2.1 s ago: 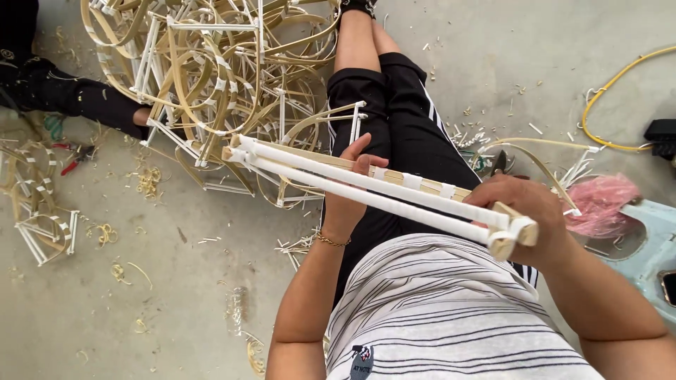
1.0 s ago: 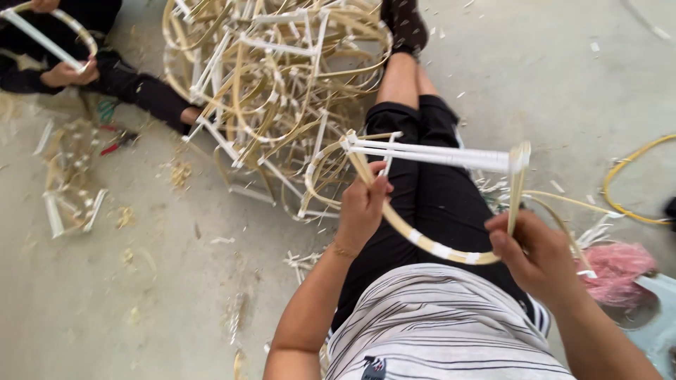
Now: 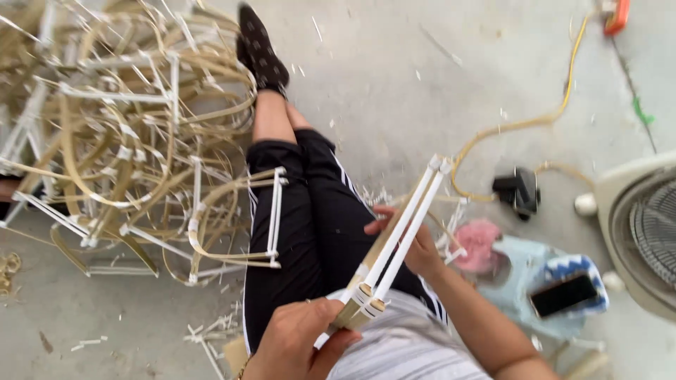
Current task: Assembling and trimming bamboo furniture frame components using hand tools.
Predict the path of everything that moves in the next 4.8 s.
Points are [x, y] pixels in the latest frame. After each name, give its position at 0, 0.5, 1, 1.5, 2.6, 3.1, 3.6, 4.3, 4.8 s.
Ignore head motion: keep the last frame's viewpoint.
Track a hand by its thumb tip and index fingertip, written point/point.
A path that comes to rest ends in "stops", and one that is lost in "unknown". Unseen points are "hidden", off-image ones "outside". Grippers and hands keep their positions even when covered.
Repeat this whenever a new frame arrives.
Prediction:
U-shaped bamboo frame with white crossbars: [393, 248] [379, 227] [307, 256] [308, 261] [288, 271] [319, 261] [275, 254] [265, 291] [247, 313]
red-handled pruning shears: [428, 223] [428, 223] [428, 223] [428, 223] [428, 223] [428, 223] [428, 223] [452, 182] [395, 228]
left hand: [358, 333]/[344, 310] [349, 311]/[337, 294] [312, 178]/[322, 174] [340, 229]/[329, 219] [371, 264]/[362, 262] [346, 233]/[346, 212] [269, 183]/[275, 186] [310, 223]/[319, 217] [288, 234]/[297, 227]
right hand: [393, 226]/[377, 209] [395, 208]/[371, 200] [312, 231]/[300, 241] [364, 206]/[368, 228] [399, 238]/[392, 239] [462, 194]/[453, 198] [440, 252]/[450, 238] [470, 208]/[474, 192] [425, 212]/[407, 201]

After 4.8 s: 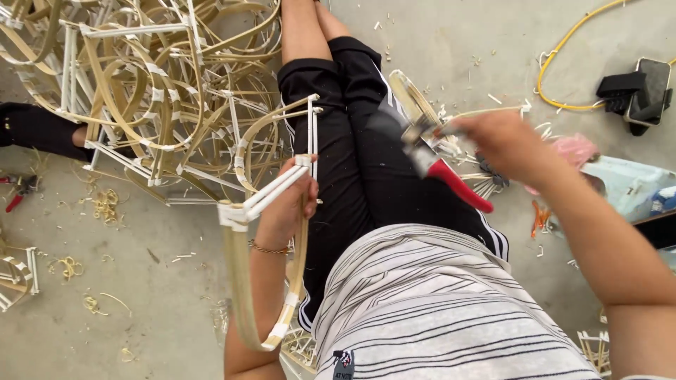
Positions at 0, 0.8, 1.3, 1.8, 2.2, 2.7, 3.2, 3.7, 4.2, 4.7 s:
U-shaped bamboo frame with white crossbars: [269, 248] [333, 282] [356, 281] [358, 278] [235, 196] hidden hidden hidden hidden hidden
red-handled pruning shears: [431, 156] [420, 163] [401, 194] [402, 192] [467, 140] [497, 158] [502, 162] stops
U-shaped bamboo frame with white crossbars: [416, 106] [416, 106] [416, 106] [416, 106] [416, 106] [416, 106] [394, 115] [344, 126] [334, 138] [397, 126]
left hand: [306, 169]/[316, 158] [345, 184]/[358, 171] [350, 185]/[352, 173] [356, 186]/[361, 174] [270, 148]/[264, 131] [373, 157]/[371, 133] [361, 138]/[345, 86] [322, 126]/[320, 96] [312, 135]/[337, 114] [349, 189]/[309, 129]
right hand: [470, 137]/[449, 124] [428, 217]/[410, 179] [432, 232]/[399, 175] [426, 226]/[402, 174] [459, 181]/[466, 135] [500, 175]/[532, 153] [424, 144]/[422, 129] [450, 207]/[449, 117] [416, 213]/[414, 186] [429, 133]/[407, 121]

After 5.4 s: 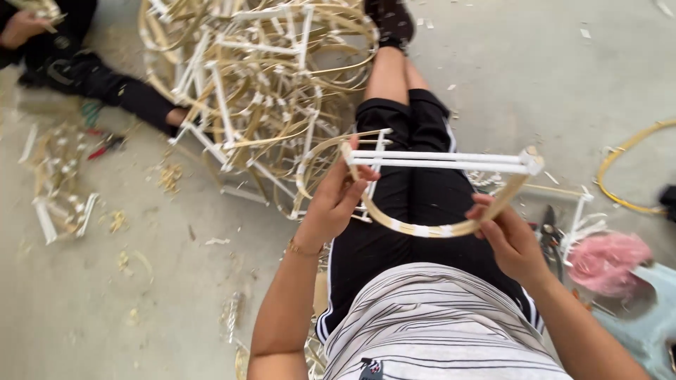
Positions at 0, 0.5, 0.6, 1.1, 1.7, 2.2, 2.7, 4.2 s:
U-shaped bamboo frame with white crossbars: [438, 188] [237, 111] [241, 83] hidden hidden hidden hidden hidden
U-shaped bamboo frame with thin white crossbars: [336, 172] [336, 172] [336, 172] [329, 174] [287, 143] stops
U-shaped bamboo frame with white bindings: [549, 211] [549, 211] [549, 211] [549, 211] [533, 183] [513, 187] [436, 182] [388, 190]
left hand: [358, 181]/[350, 138] [218, 131]/[226, 120] [247, 153]/[246, 145] [313, 220]/[311, 205] [381, 175]/[385, 173] [378, 190]/[386, 192] [381, 184]/[387, 176] [392, 177]/[391, 183]
right hand: [486, 221]/[476, 199] [577, 188]/[585, 165] [581, 202]/[588, 189] [475, 244]/[477, 235] [576, 199]/[561, 206] [547, 180]/[550, 203] [473, 251]/[513, 229] [415, 279]/[408, 273]

